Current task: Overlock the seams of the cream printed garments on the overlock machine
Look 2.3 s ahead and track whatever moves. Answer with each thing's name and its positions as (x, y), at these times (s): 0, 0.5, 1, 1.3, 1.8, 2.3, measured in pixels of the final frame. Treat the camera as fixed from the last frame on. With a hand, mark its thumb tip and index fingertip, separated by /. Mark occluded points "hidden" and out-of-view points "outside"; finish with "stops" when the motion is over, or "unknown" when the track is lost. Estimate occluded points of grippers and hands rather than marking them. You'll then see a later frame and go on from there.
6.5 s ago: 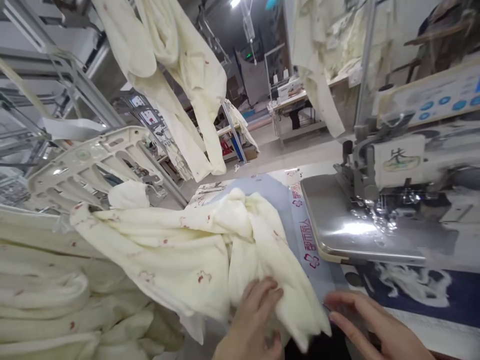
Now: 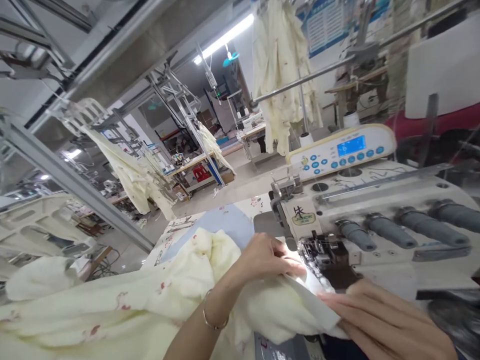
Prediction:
cream printed garment: (173, 295) (172, 300) (168, 301) (173, 296) (185, 282) (179, 284)
white elastic cuff band: (311, 298) (314, 287) (317, 292) (311, 288) (315, 284) (315, 282)
left hand: (306, 269)/(293, 273) (305, 271)/(296, 275) (293, 268)/(271, 263) (286, 266)/(269, 267) (290, 251)/(282, 253) (278, 277)/(283, 277)

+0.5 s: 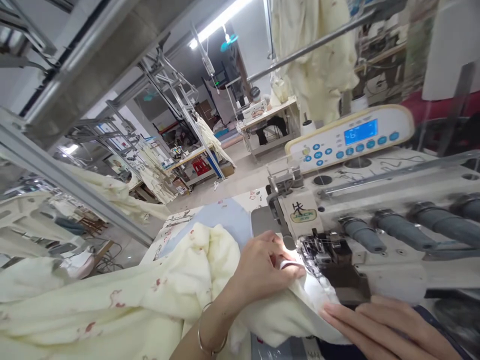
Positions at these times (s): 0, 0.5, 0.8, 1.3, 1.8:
cream printed garment: (169, 295) (165, 296) (169, 291) (181, 278) (175, 279)
left hand: (302, 271)/(292, 275) (290, 266)/(267, 262) (283, 265)/(264, 266) (287, 248)/(279, 251) (273, 277)/(279, 277)

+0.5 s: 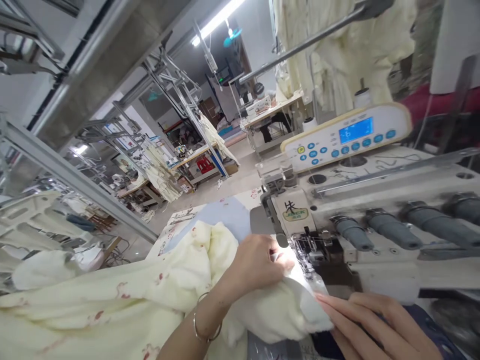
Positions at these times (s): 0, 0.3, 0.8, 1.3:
cream printed garment: (169, 290) (172, 285) (184, 273) (178, 274)
white elastic cuff band: (307, 290) (302, 286) (306, 281) (306, 280)
left hand: (285, 264)/(262, 259) (278, 262)/(259, 263) (284, 246)/(275, 249) (268, 274)/(274, 273)

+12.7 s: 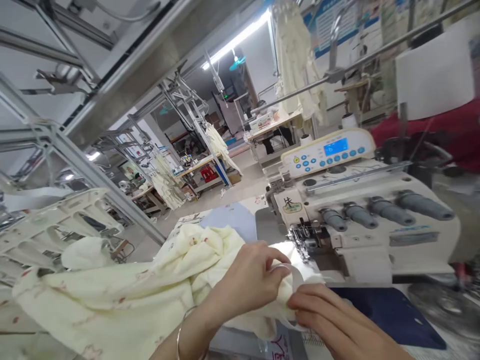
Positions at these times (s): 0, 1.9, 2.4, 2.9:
cream printed garment: (169, 285) (227, 236) (230, 236) (234, 235)
white elastic cuff band: (299, 278) hidden hidden (300, 255)
left hand: (280, 266)/(292, 267) (295, 238)/(292, 235) unknown

